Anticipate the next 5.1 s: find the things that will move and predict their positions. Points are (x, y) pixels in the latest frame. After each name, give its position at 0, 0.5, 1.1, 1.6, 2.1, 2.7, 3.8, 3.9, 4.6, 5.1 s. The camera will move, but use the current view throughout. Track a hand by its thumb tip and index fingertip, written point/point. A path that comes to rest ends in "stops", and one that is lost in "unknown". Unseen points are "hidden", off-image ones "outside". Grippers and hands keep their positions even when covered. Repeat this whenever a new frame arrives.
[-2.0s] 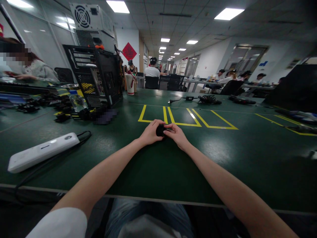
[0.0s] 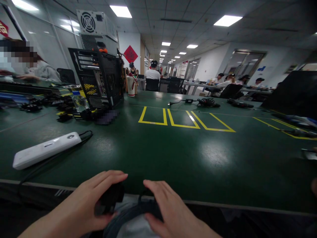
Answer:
black computer mouse: (112, 195) (94, 176) (83, 171) (72, 162) (63, 155) (159, 124) (159, 132) (159, 131) (160, 135) (158, 133)
small black plastic piece: (147, 194) hidden hidden hidden (205, 155) hidden hidden hidden hidden hidden
left hand: (109, 204)/(127, 177) (93, 179)/(110, 162) (90, 175)/(94, 158) unknown
right hand: (148, 216)/(141, 183) (107, 172)/(104, 153) (81, 189)/(93, 157) (151, 174)/(149, 157) (201, 157)/(198, 150) (162, 122)/(160, 121) (163, 132)/(163, 129) (163, 131)/(162, 127) (163, 137)/(161, 130) (162, 132)/(161, 128)

